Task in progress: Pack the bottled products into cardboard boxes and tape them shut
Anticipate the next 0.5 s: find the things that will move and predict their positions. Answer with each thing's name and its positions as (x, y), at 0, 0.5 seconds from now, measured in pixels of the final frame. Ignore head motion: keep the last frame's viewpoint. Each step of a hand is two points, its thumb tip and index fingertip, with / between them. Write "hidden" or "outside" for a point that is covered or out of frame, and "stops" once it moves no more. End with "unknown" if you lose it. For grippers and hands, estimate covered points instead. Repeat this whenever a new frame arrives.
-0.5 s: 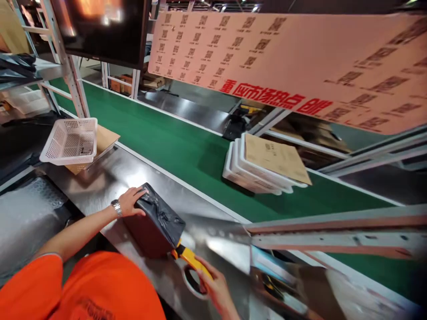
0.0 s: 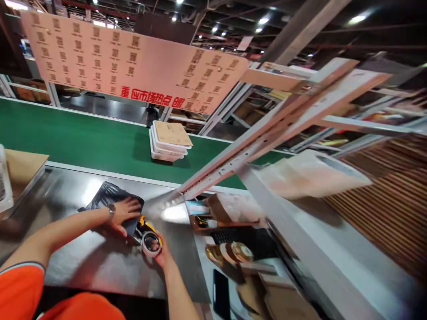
yellow tape dispenser: (147, 273) (137, 294)
black plastic-wrapped parcel: (117, 210) (107, 212)
left hand: (127, 231)/(136, 213) (132, 193)/(130, 186)

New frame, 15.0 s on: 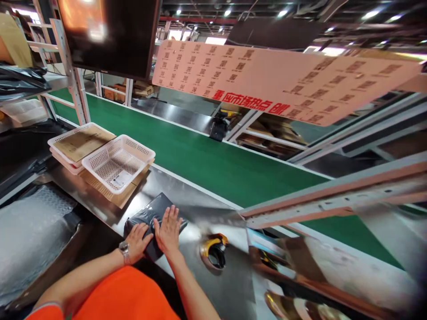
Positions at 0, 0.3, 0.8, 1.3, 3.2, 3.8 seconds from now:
black plastic-wrapped parcel: (155, 224) (154, 221) (161, 221) (165, 220) (179, 236) (179, 236)
white shipping label: (120, 180) (120, 180) (125, 172) (130, 164) (182, 275) (187, 282)
left hand: (147, 256)/(154, 238) (132, 189)/(134, 188) unknown
right hand: (155, 218)/(165, 207) (149, 227)/(160, 214) (172, 259)/(160, 232) (174, 252)/(173, 231) outside/(192, 307) outside

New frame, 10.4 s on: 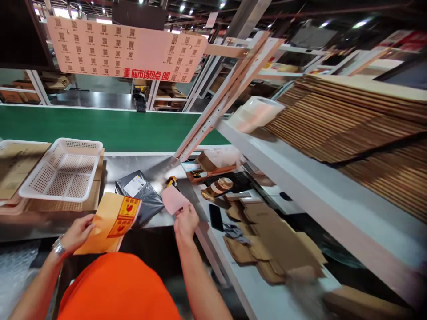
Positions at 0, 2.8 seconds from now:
yellow sheet of warning stickers: (110, 223) (314, 318)
left hand: (100, 225)/(103, 223) (185, 278)/(177, 248)

